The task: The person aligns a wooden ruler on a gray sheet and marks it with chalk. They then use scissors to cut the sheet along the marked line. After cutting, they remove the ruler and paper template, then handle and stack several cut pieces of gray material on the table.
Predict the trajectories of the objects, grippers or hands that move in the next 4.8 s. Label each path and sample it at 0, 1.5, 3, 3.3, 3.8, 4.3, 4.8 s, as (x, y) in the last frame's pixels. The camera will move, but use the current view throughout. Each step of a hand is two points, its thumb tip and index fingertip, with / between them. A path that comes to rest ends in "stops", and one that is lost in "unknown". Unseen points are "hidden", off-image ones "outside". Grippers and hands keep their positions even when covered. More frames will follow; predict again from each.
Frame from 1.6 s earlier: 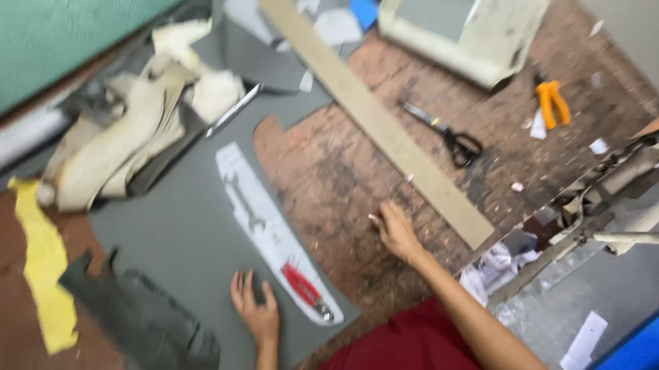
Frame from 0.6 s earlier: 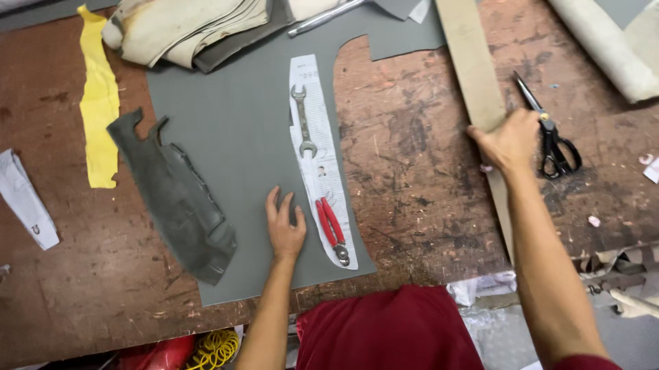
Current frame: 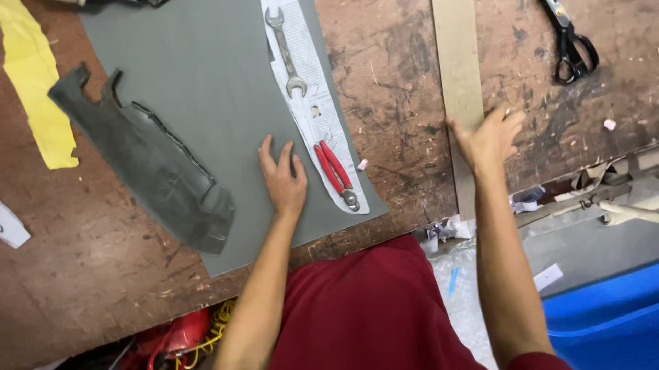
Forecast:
long wooden ruler: (459, 72) (381, 141) (370, 144) (366, 145) (366, 132) stops
white chalk stick: (508, 110) (435, 288) (434, 280) (439, 279) (413, 202) hidden hidden
left hand: (296, 158)/(290, 142) (283, 72)/(282, 52) (312, 29)/(291, 0) unknown
right hand: (450, 121)/(506, 105) (424, 270)/(425, 280) (422, 260)/(427, 270) (430, 259)/(434, 265) (410, 211)/(402, 196) (371, 202)/(385, 181) (370, 202)/(384, 181)

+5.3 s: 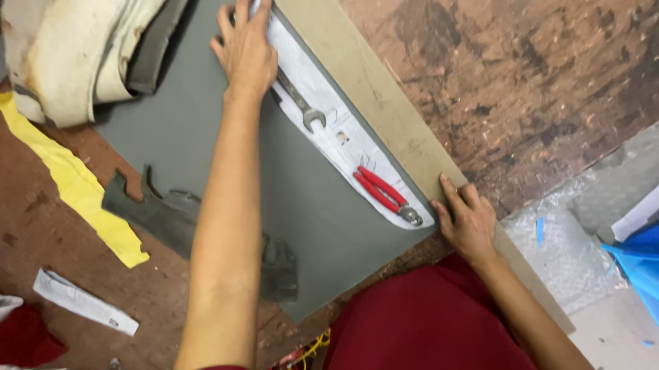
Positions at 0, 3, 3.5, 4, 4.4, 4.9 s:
long wooden ruler: (399, 128) hidden hidden (371, 71) (402, 103) (411, 124)
white chalk stick: hidden outside (330, 50) (386, 109) (332, 62) (367, 106)
right hand: (434, 204)/(443, 177) outside (277, 9)/outside (389, 112)/(386, 99) (339, 72)/(336, 60) (343, 95)/(342, 82)

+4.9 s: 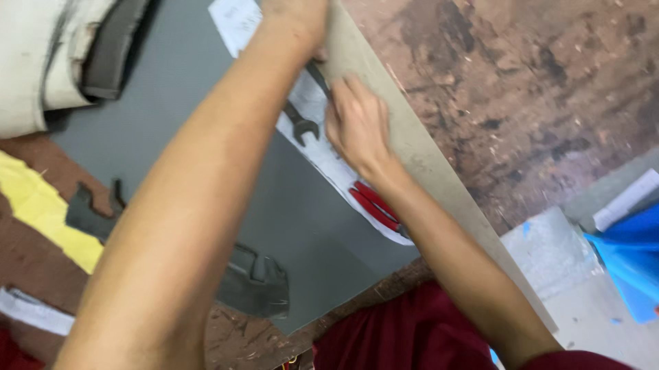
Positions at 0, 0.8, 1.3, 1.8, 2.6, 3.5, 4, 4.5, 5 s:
long wooden ruler: (412, 139) (443, 182) (457, 196) (465, 218) (507, 209) (583, 245) stops
white chalk stick: (366, 123) (419, 190) (396, 177) (504, 277) hidden outside outside stops
black-handled scissors: hidden hidden hidden hidden hidden outside outside outside (517, 273)
left hand: (322, 52)/(321, 10) (374, 146)/(372, 108) (368, 143)/(367, 103) (368, 140)/(366, 101) (381, 251)/(368, 233) (398, 235)/(345, 188) (401, 235)/(355, 184) (399, 235)/(387, 181) (398, 232)/(387, 182)
right hand: (338, 107)/(337, 93) (424, 194)/(423, 180) (401, 191)/(401, 185) (502, 289)/(498, 280) (512, 273)/(560, 239) (604, 32)/outside outside outside (554, 317)/(529, 299)

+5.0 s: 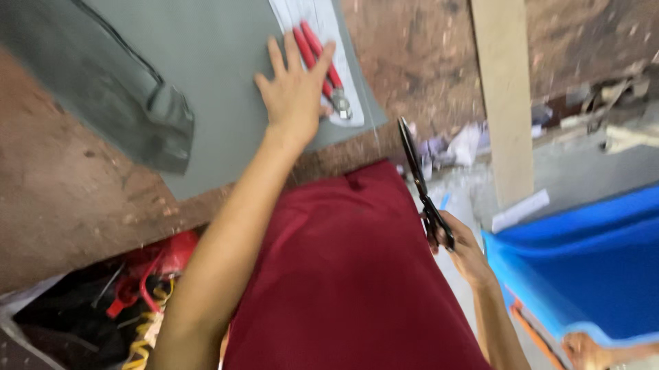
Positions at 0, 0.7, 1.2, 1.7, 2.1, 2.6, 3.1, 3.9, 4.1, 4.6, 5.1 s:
black-handled scissors: (423, 190) (391, 175) (393, 176) (389, 160) (387, 147) (383, 133) (378, 116) (377, 100) (374, 88) (372, 82) (371, 71)
left hand: (326, 115)/(331, 42) (327, 115)/(331, 40) (328, 115)/(332, 39) (330, 114)/(334, 39) (330, 115)/(334, 39) (332, 113)/(335, 39) (332, 113)/(328, 31) (333, 113)/(327, 30) (335, 115)/(323, 25) (335, 116)/(318, 26) (290, 24)/outside
right hand: (441, 232)/(426, 222) (399, 218)/(392, 201) (400, 216)/(394, 202) (395, 203)/(389, 189) (393, 191)/(387, 179) (389, 175)/(382, 164) (385, 162)/(378, 151) (383, 146)/(378, 138) (382, 135)/(379, 131) (378, 123)/(374, 113) (378, 116)/(375, 108)

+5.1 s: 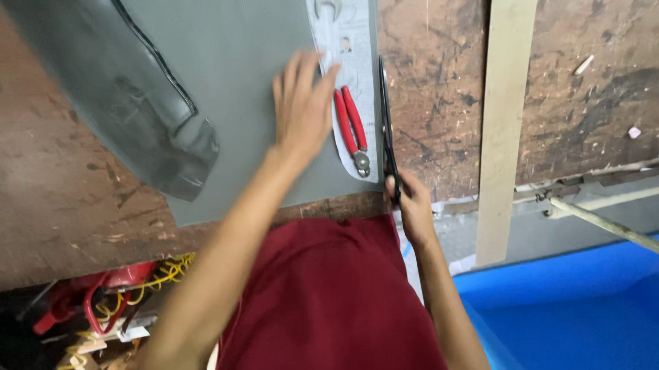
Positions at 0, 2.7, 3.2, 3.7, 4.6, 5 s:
black-handled scissors: (388, 139) (381, 82) (381, 69) (379, 43) outside outside
right hand: (389, 178)/(384, 168) (381, 127)/(378, 120) (380, 113)/(376, 107) (380, 90)/(374, 86) (375, 48)/(367, 48) (373, 28)/(364, 29)

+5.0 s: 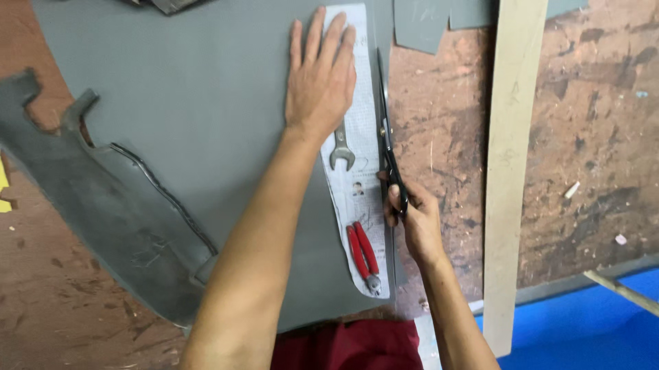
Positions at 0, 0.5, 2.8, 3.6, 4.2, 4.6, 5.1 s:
black-handled scissors: (387, 138) (386, 116) (448, 241) (462, 320) (462, 287) (467, 243) (454, 249)
left hand: (354, 61)/(349, 29) (356, 61)/(350, 28) (322, 134)/(315, 130) (347, 293)/(343, 281) (358, 281)/(348, 256) (358, 279)/(340, 248) (352, 273)/(343, 231)
right hand: (391, 186)/(380, 176) (390, 166)/(378, 159) (445, 285)/(438, 270) (499, 348)/(483, 336) (507, 301)/(485, 285) (491, 275)/(482, 254) (417, 278)/(415, 260)

